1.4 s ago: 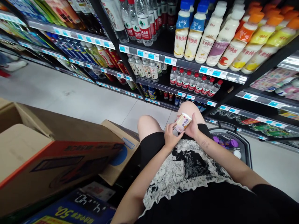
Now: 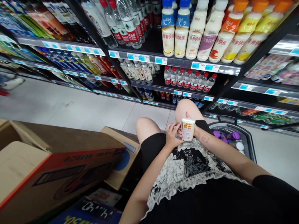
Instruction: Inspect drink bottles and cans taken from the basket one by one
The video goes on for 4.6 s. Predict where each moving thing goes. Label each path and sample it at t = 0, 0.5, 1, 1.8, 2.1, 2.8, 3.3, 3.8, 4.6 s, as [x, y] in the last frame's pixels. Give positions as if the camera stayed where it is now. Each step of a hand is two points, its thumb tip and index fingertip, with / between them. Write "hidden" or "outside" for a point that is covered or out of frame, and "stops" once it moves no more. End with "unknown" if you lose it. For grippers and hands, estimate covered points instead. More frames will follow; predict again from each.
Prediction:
cream-colored can with white lid: [188, 130] [188, 130] [187, 130] [186, 129] [179, 124] [175, 125] stops
left hand: [186, 137]/[181, 123] [187, 138]/[181, 123] [187, 138]/[181, 123] [186, 137]/[180, 122] [180, 131]/[176, 123] [171, 128]/[169, 122] [173, 129]/[169, 122] stops
right hand: [185, 114]/[182, 124] [185, 114]/[183, 124] [185, 114]/[181, 124] [187, 113]/[179, 123] [182, 115]/[174, 120] [176, 118]/[170, 127] [176, 119]/[172, 125] [175, 119]/[174, 128] [175, 119]/[171, 126]

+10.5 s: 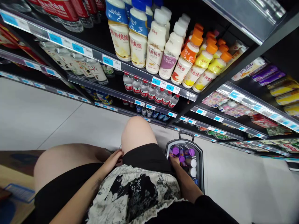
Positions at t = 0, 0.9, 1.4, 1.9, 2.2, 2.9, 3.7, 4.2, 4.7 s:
purple can with purple lid: [174, 152] [163, 145] [120, 182] [102, 178] [106, 176] [129, 165] [130, 171] [129, 174] [131, 170]
left hand: [124, 152]/[124, 154] [115, 155]/[120, 152] [119, 164]/[134, 180] [101, 161]/[119, 179] [106, 159]/[121, 176] [105, 158]/[122, 161] [105, 166]/[121, 156] [114, 176]/[130, 164] [116, 176]/[128, 158]

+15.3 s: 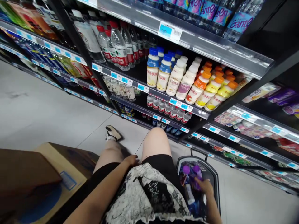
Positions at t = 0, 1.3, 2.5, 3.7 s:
purple can with purple lid: [198, 177] [128, 168] stops
left hand: [141, 160]/[139, 161] [122, 162]/[137, 168] [125, 156]/[137, 163] [126, 156]/[140, 165]
right hand: [196, 177]/[200, 182] [136, 163]/[135, 164] [133, 159]/[132, 161] [128, 167]/[133, 159]

